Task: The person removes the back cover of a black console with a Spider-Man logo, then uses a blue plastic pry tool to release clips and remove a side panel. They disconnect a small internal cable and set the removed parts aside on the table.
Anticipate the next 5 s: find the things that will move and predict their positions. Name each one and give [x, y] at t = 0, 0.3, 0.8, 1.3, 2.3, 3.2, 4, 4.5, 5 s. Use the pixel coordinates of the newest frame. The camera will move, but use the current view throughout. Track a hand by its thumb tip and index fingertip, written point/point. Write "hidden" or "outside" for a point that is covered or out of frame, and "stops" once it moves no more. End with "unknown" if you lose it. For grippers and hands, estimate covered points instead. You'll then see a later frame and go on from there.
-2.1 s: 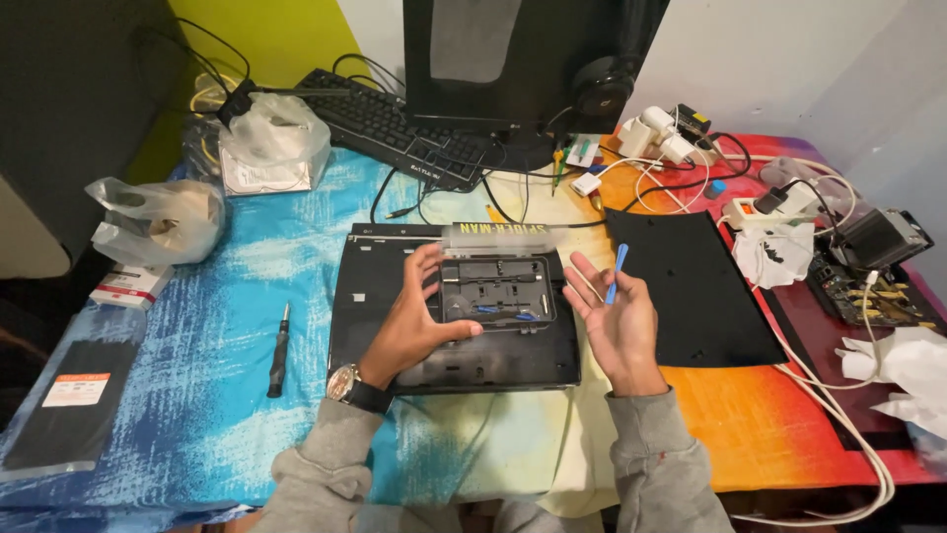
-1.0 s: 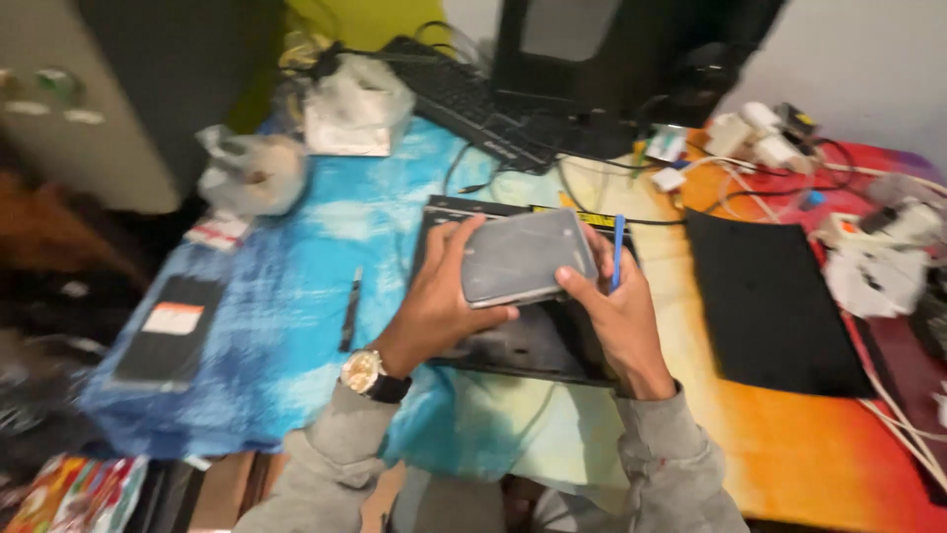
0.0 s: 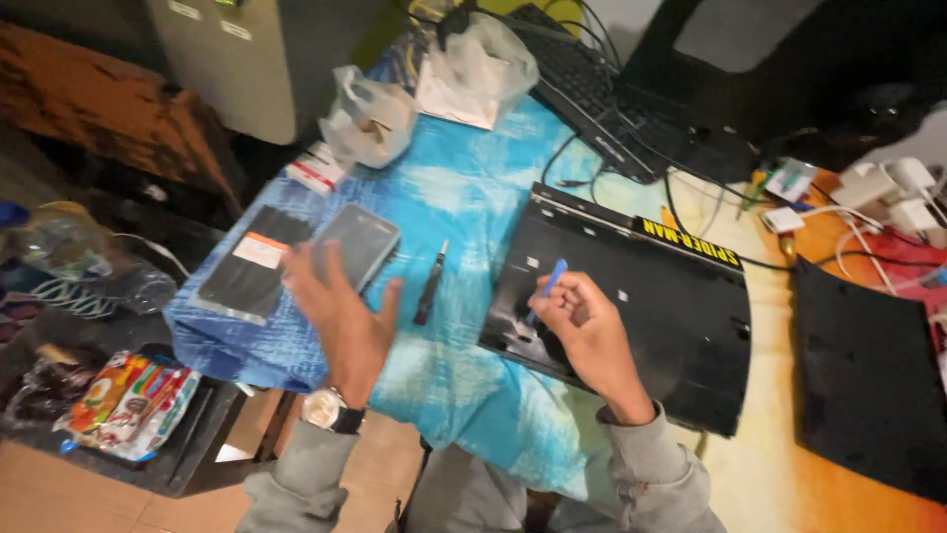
blue plastic pry tool: [549, 286] [561, 325] [528, 346] [510, 370] [512, 372] [540, 346] [511, 339] [559, 328] [921, 432]
black console cover with Spider-Man logo: [629, 308] [629, 308] [617, 302] [611, 301] [606, 298] [610, 301] [610, 301] [619, 299] [641, 290]
left hand: [398, 287]/[331, 243] [531, 378]/[528, 277] [516, 367]/[499, 274] [503, 357]/[493, 274] [503, 361]/[489, 283] [481, 327]/[490, 300] [479, 318]/[485, 325] [491, 311]/[493, 312] [473, 307]/[484, 299]
right hand: [540, 305]/[543, 281] [537, 337]/[551, 317] [516, 350]/[521, 343] [495, 368]/[510, 370] [498, 371]/[503, 364] [537, 350]/[537, 340] [500, 343]/[512, 340] [554, 329]/[553, 323] [877, 415]/[902, 406]

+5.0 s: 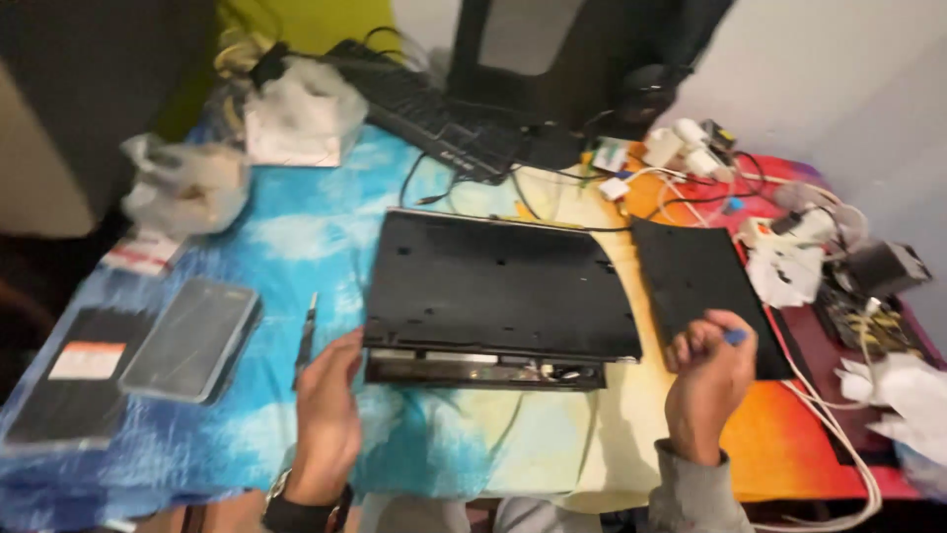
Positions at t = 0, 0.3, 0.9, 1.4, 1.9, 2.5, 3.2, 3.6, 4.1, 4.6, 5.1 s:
blue plastic pry tool: [732, 338] [655, 321] hidden hidden hidden hidden hidden hidden [771, 386] [611, 307] [641, 321]
black console cover with Spider-Man logo: [500, 287] [503, 283] [509, 263] [517, 251] [571, 198] [742, 267] [723, 299] [714, 301] [734, 297] stops
left hand: [354, 349]/[364, 337] [347, 325]/[357, 324] [372, 284]/[358, 238] [393, 245]/[390, 195] [409, 165]/[417, 117] [675, 179]/[675, 157] [662, 310]/[635, 282] [637, 309]/[615, 287] [682, 299]/[642, 280] [490, 301]/[474, 269] [471, 306]/[445, 270]
right hand: [702, 334]/[716, 322] [641, 311]/[625, 299] [625, 299]/[633, 259] [624, 275]/[633, 230] [685, 215]/[687, 203] [825, 342]/[816, 355] [780, 363]/[763, 376] [781, 358]/[758, 378] [788, 381]/[773, 371] [616, 320]/[608, 311] [616, 325]/[606, 306]

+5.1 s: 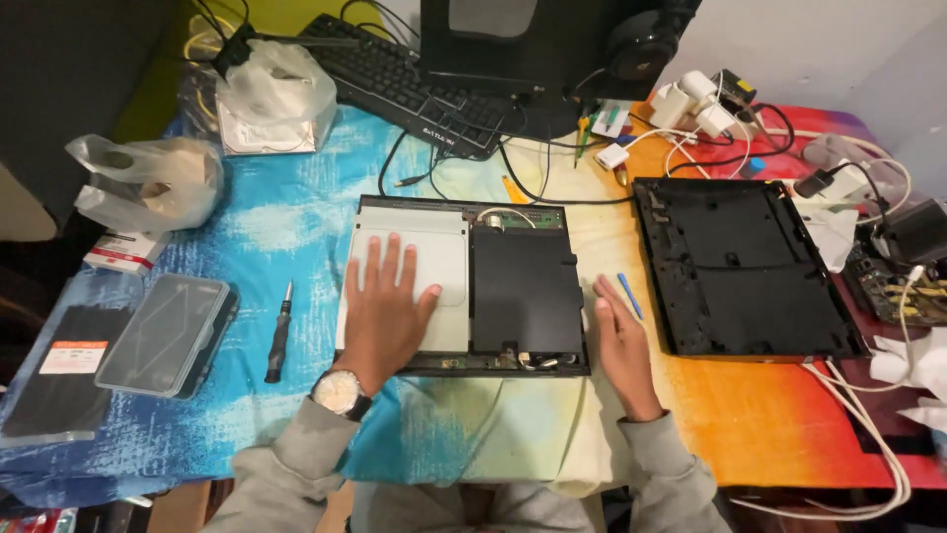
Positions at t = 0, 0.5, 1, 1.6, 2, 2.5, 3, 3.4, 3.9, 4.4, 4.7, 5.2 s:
left hand: [439, 288]/[413, 250] [415, 306]/[374, 266] [416, 275]/[360, 226] [409, 295]/[351, 253] [514, 336]/[521, 317] [514, 343]/[519, 309] [517, 342]/[516, 310] [517, 340]/[519, 310] [516, 339]/[517, 316] [515, 338]/[518, 316] [526, 364]/[523, 355] [528, 366]/[522, 351]
right hand: [598, 303]/[589, 283] [573, 302]/[579, 269] [546, 309]/[588, 275] [561, 302]/[591, 265] [534, 364]/[535, 353] [523, 364]/[530, 353] [530, 362]/[524, 352] [537, 363]/[527, 349] [527, 362]/[536, 354] [527, 347]/[530, 378] [527, 347]/[524, 365] [530, 351]/[527, 377]

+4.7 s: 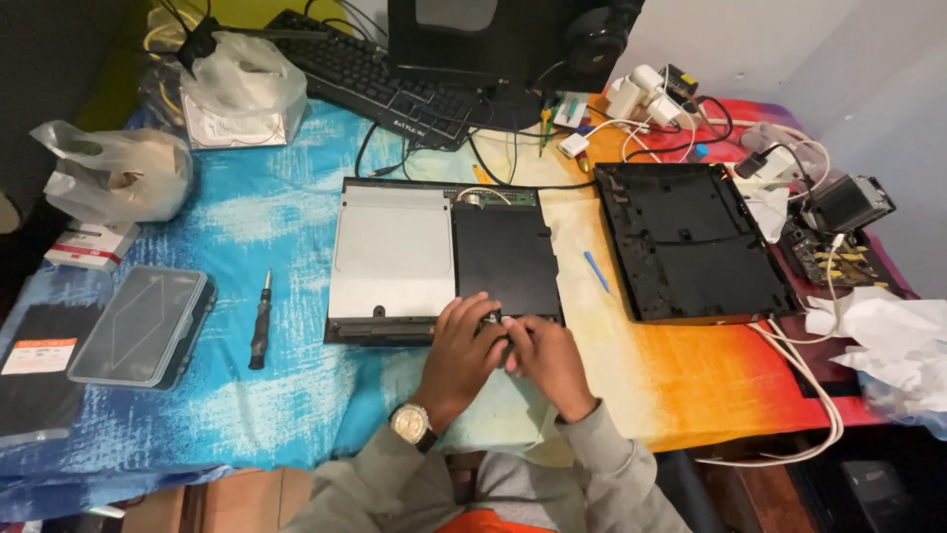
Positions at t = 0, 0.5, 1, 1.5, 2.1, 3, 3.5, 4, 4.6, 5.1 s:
right hand: [505, 322]/[503, 341] [508, 326]/[506, 351] [511, 330]/[514, 367] [512, 344]/[515, 328] [527, 344]/[504, 324] [509, 341]/[503, 326] [510, 339]/[507, 327] stops

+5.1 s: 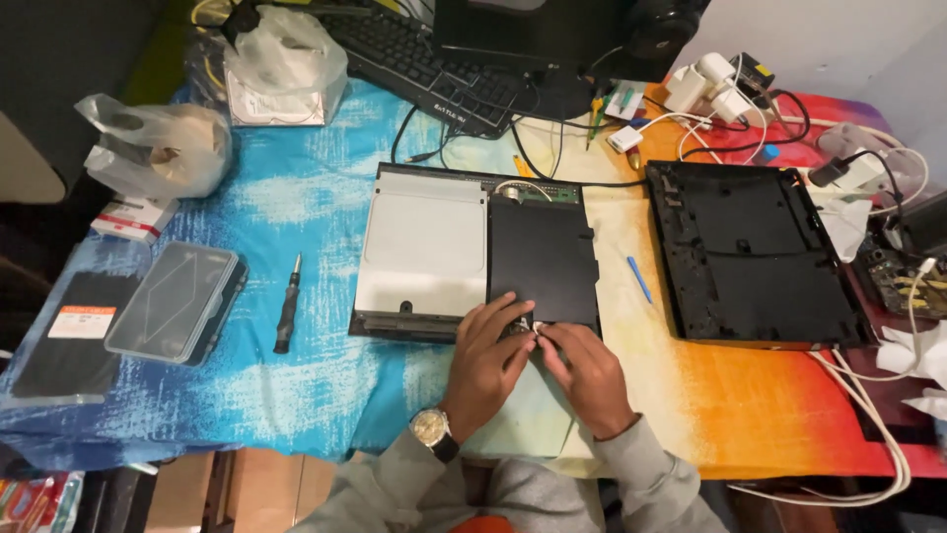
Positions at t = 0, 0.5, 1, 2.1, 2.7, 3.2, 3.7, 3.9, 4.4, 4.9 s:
small internal cable with white connector: [537, 327] [539, 328] hidden [559, 329] [558, 328] [558, 323] [560, 324] [559, 324] [556, 326] [536, 325]
left hand: [536, 347]/[532, 342] [530, 337]/[533, 332] [544, 334]/[544, 331] [546, 337]/[543, 325] [543, 340]/[540, 328] [545, 331]/[547, 322] [545, 329]/[556, 319] [547, 329]/[561, 315] [554, 326]/[551, 303] [538, 323]/[524, 319]
right hand: [541, 341]/[540, 329] [538, 348]/[547, 331] [576, 344]/[555, 335] [566, 335]/[560, 324] [564, 326]/[575, 327] [569, 326]/[569, 320] [570, 324]/[571, 317] [570, 329]/[569, 319] [569, 328]/[573, 323] [538, 344]/[547, 336]

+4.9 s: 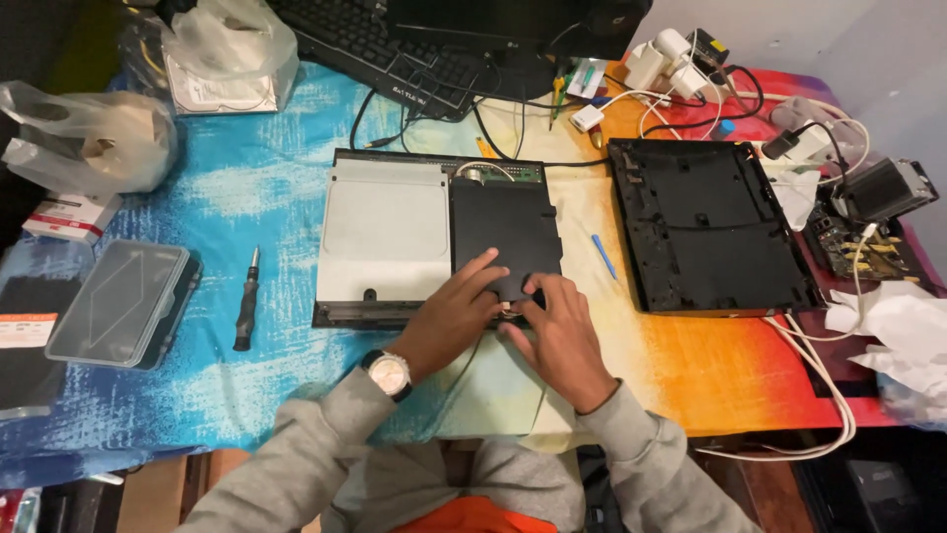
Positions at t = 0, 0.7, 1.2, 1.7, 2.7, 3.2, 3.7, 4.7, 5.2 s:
small internal cable with white connector: [506, 308] hidden hidden hidden hidden hidden [505, 312] [513, 324] [539, 293]
left hand: [508, 306]/[493, 303] [497, 313]/[508, 310] [500, 311]/[509, 311] [504, 314]/[512, 309] [495, 319]/[510, 312] [490, 321]/[507, 310] [483, 315]/[505, 311] [506, 332]/[504, 329] [490, 310]/[493, 307]
right hand: [509, 327]/[518, 318] [510, 315]/[519, 316] [512, 312]/[521, 312] [516, 316]/[516, 314] [515, 323]/[504, 320] [515, 327]/[508, 319] [514, 322]/[508, 319] [525, 341]/[517, 331] [545, 298]/[549, 300]

